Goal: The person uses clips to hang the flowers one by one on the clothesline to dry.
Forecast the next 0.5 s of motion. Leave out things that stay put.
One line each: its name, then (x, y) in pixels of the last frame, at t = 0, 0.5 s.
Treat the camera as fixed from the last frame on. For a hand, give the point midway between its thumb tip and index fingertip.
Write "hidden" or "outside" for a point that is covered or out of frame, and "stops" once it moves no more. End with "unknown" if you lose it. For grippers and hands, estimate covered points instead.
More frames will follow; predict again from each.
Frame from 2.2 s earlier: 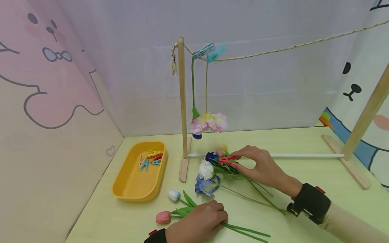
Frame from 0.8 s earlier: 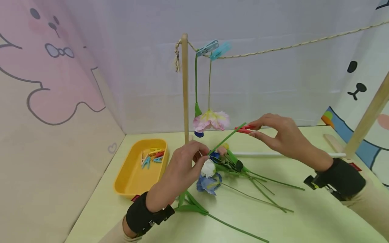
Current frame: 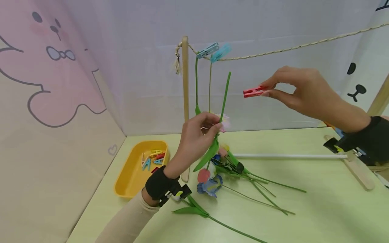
red clothes clip: (254, 92) (251, 56)
pink tulip: (217, 134) (226, 120)
left hand: (220, 124) (227, 111)
right hand: (265, 93) (263, 54)

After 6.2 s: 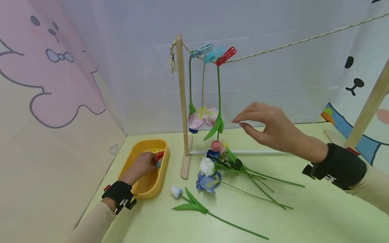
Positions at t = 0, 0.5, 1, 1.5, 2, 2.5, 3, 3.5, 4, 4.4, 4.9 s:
light blue clothes clip: (158, 163) (155, 155) (183, 154) (206, 163) (214, 169) (217, 169) (226, 163) (228, 163) (230, 165) (232, 162) (235, 153)
pale blue-white tulip: (208, 213) (208, 213) (208, 213) (208, 213) (208, 213) (208, 213) (208, 213) (208, 213) (208, 211) (207, 208) (211, 199)
left hand: (157, 166) (151, 159) (178, 158) (201, 167) (209, 172) (211, 175) (218, 194) (225, 216) (220, 216) (222, 210) (225, 194)
right hand: (238, 124) (241, 130) (230, 145) (219, 161) (219, 169) (220, 167) (230, 163) (233, 164) (234, 165) (237, 161) (242, 153)

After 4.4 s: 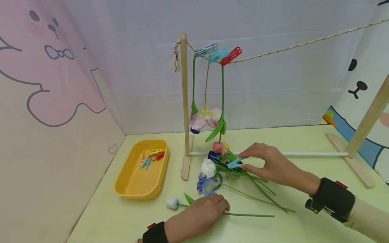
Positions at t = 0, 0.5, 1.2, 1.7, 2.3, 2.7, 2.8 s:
light blue clothes clip: (235, 164) (239, 155) (251, 138) (256, 111) (257, 79) (254, 60) (253, 57)
pale blue-white tulip: (208, 211) (214, 202) (230, 182) (235, 156) (237, 132) (236, 119) (236, 120)
left hand: (224, 212) (228, 197) (234, 176) (235, 148) (239, 123) (238, 110) (237, 110)
right hand: (240, 164) (245, 155) (255, 139) (264, 110) (265, 76) (265, 54) (264, 50)

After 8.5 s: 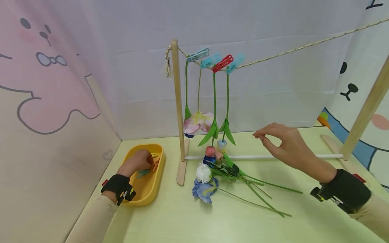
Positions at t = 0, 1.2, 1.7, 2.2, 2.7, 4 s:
orange clothes clip: (155, 165) (156, 161) (155, 157) (180, 160) (203, 165) (219, 163)
left hand: (152, 165) (153, 164) (155, 154) (180, 156) (200, 160) (209, 166)
right hand: (258, 138) (257, 145) (253, 144) (239, 151) (223, 163) (223, 162)

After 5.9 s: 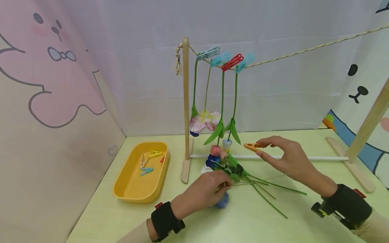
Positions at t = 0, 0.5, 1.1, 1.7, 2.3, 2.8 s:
orange clothes clip: (253, 147) (257, 140) (261, 134) (274, 99) (274, 60) (264, 57)
blue iris with thin stem: (232, 185) (230, 169) (235, 160) (237, 137) (238, 128) (240, 125)
left hand: (230, 189) (228, 176) (232, 167) (236, 145) (238, 133) (240, 129)
right hand: (258, 149) (262, 142) (267, 136) (283, 102) (287, 58) (275, 53)

